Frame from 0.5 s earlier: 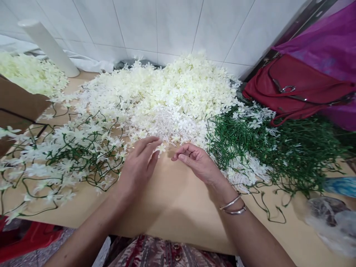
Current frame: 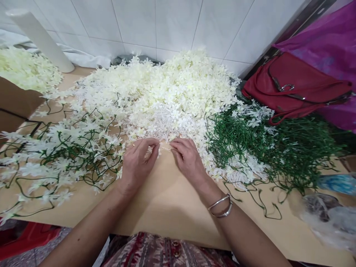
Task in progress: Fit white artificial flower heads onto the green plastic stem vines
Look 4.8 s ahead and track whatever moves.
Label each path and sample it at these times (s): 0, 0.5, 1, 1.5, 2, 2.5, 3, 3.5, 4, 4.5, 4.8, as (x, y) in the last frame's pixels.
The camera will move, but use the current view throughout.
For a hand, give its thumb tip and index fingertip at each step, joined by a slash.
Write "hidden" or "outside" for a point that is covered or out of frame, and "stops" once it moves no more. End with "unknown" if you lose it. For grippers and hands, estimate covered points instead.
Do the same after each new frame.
white artificial flower head: (160, 149) (168, 152) (169, 150) (170, 153) (176, 150) (173, 154) (180, 151) (188, 146) (196, 142) (185, 149) (185, 153)
green plastic stem vine: hidden hidden hidden hidden hidden hidden hidden (205, 123) (179, 134) (176, 149) (173, 162)
green plastic stem vine: hidden hidden hidden hidden hidden hidden hidden (211, 126) (183, 137) (178, 161) (174, 168)
green plastic stem vine: hidden hidden hidden hidden hidden hidden hidden hidden hidden (181, 154) (180, 163)
left hand: (157, 146)/(159, 145) (167, 150)/(164, 151) (168, 151)/(165, 149) (168, 154)/(168, 152) (166, 151)/(166, 147) (163, 138)/(167, 133) (209, 147)/(220, 141) (197, 123)/(197, 125) (167, 132)/(167, 130) (171, 140)/(169, 142) (173, 148)/(175, 142)
right hand: (173, 148)/(168, 146) (183, 148)/(177, 144) (175, 152)/(175, 155) (174, 154)/(170, 156) (178, 150)/(177, 151) (177, 154)/(172, 156) (176, 156)/(172, 143) (177, 155)/(172, 156) (195, 140)/(196, 140) (181, 149)/(183, 148) (182, 153)/(184, 153)

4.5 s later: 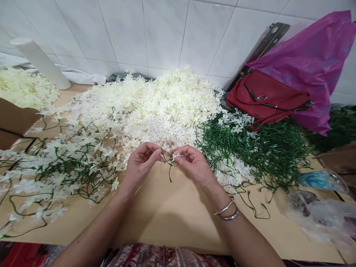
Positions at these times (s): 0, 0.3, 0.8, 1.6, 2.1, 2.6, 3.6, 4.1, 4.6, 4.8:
white artificial flower head: (176, 157) (176, 161) (181, 153) (173, 158) (173, 158) (170, 159) (173, 161) (174, 162) (166, 169) (162, 172)
green plastic stem vine: (167, 158) (166, 170) (164, 170) (164, 170) (164, 171) (162, 172) (166, 175) (167, 173) (153, 162) (156, 186)
green plastic stem vine: (170, 169) (167, 176) (167, 176) (167, 176) (167, 176) (167, 176) hidden hidden (163, 181) (172, 176)
green plastic stem vine: (171, 162) (172, 170) (172, 170) (172, 170) (172, 170) (172, 170) hidden hidden (171, 176) (176, 174)
left hand: (162, 150)/(161, 151) (165, 156)/(167, 151) (164, 153)/(169, 145) (167, 153)/(167, 157) (170, 155)/(169, 161) (169, 156)/(168, 161) (171, 159)/(171, 167) (173, 161)/(173, 169) (149, 149)/(152, 158) (158, 172)/(160, 176)
right hand: (172, 157)/(174, 156) (173, 161)/(175, 160) (181, 153)/(182, 152) (172, 159)/(173, 155) (172, 159)/(174, 156) (169, 158)/(172, 159) (173, 159)/(176, 160) (172, 162)/(176, 162) (160, 184)/(160, 176) (174, 177)/(180, 176)

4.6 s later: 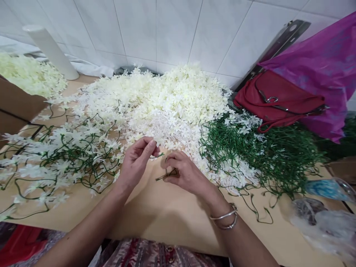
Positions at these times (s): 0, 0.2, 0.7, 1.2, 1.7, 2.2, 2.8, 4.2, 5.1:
white artificial flower head: (169, 164) (165, 168) (171, 178) (171, 178) (171, 178) (171, 178) (171, 178) (171, 178) hidden
green plastic stem vine: (157, 156) (158, 180) (157, 178) (157, 178) (157, 178) (157, 178) (157, 178) (165, 183) (173, 155)
green plastic stem vine: (167, 175) (176, 171) (184, 171) stops
green plastic stem vine: (174, 172) (179, 171) (191, 169) stops
white artificial flower head: hidden hidden hidden (161, 140) (157, 139) (166, 142) (169, 144) (194, 165) (187, 157)
left hand: (154, 142)/(156, 152) (161, 167)/(163, 171) (170, 149)/(176, 147) (161, 139)/(161, 138) (155, 136)/(156, 136) (162, 141)/(163, 142) (168, 145)/(170, 145) (160, 192)/(162, 193) (171, 156)/(172, 155)
right hand: (162, 180)/(162, 171) (176, 173)/(182, 173) (184, 148)/(182, 147) (187, 150)/(185, 152) (164, 150)/(162, 153) (173, 146)/(170, 146) (172, 148)/(168, 144) (192, 164)/(194, 163) (186, 155)/(186, 155)

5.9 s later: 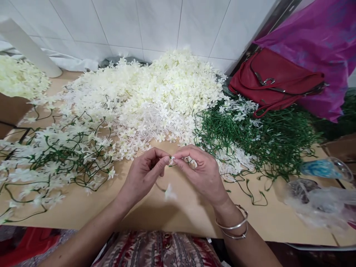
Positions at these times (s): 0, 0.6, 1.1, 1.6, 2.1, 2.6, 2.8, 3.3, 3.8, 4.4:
white artificial flower head: (170, 194) (169, 173) (172, 172) (171, 174) (171, 172) hidden hidden hidden hidden hidden
green plastic stem vine: (160, 185) (160, 177) (163, 176) (163, 178) (163, 177) hidden hidden hidden hidden hidden
green plastic stem vine: hidden hidden hidden hidden hidden (177, 165) (176, 165) (157, 180) (152, 179) hidden
green plastic stem vine: hidden hidden hidden hidden hidden (187, 160) (182, 161) (169, 165) (155, 168) (157, 174)
white artificial flower head: (172, 160) (163, 164) (169, 161) (168, 164) (168, 164) hidden hidden hidden hidden hidden
left hand: (169, 157)/(169, 161) (162, 163)/(163, 167) (162, 165)/(165, 165) (163, 165)/(165, 168) (165, 164)/(166, 168) (97, 147)/(41, 125) (148, 158)/(153, 146) (157, 155)/(160, 146) (152, 153)/(156, 144) (151, 160)/(158, 158)
right hand: (175, 158)/(174, 160) (162, 163)/(165, 164) (165, 163)/(168, 158) (164, 163)/(167, 165) (164, 163)/(167, 164) (175, 162)/(175, 160) (176, 165)/(176, 170) (155, 182)/(153, 187) (176, 150)/(170, 147) (171, 149)/(172, 148)

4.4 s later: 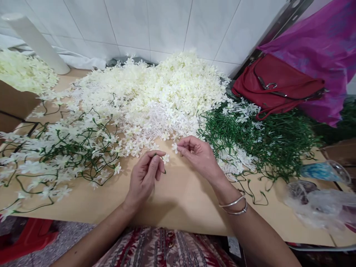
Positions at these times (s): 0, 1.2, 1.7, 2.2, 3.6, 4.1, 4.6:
white artificial flower head: (175, 148) (185, 145) (187, 143) (187, 142) (184, 147) (185, 150) (190, 140)
small white plastic stamen: hidden hidden (174, 135) (171, 143) (179, 147) (180, 148) (178, 141)
left hand: (157, 156)/(164, 155) (162, 129)/(170, 130) (175, 131)/(172, 133) (176, 144)/(171, 139) (183, 147)/(182, 148) (182, 147)/(182, 149) (180, 141)/(178, 139)
right hand: (177, 148)/(177, 147) (186, 146)/(187, 145) (189, 145)/(189, 144) (189, 144)/(192, 141) (188, 145)/(190, 143) (185, 146)/(188, 146) (193, 142)/(195, 139)

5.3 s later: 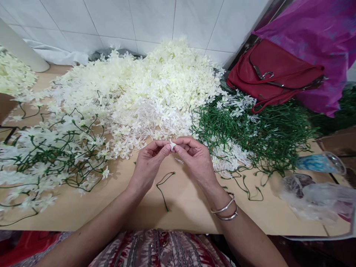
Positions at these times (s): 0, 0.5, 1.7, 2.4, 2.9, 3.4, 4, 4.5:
green plastic stem vine: (160, 187) (160, 187) (153, 182) (157, 173) (153, 170) (150, 181) (155, 181) (153, 180)
white artificial flower head: (172, 146) (170, 147) (178, 149) (172, 154) (169, 161) (163, 158) stops
left hand: (174, 145)/(173, 146) (174, 148)/(176, 151) (165, 161)/(164, 162) (165, 153)/(164, 155) (165, 159)/(165, 160) (160, 160)/(161, 162) stops
right hand: (174, 146)/(174, 144) (172, 148)/(172, 147) (176, 146)/(176, 145) (172, 151)/(172, 152) (168, 157)/(168, 162) (162, 157)/(163, 155) (164, 160)/(164, 156) (163, 159)/(164, 161)

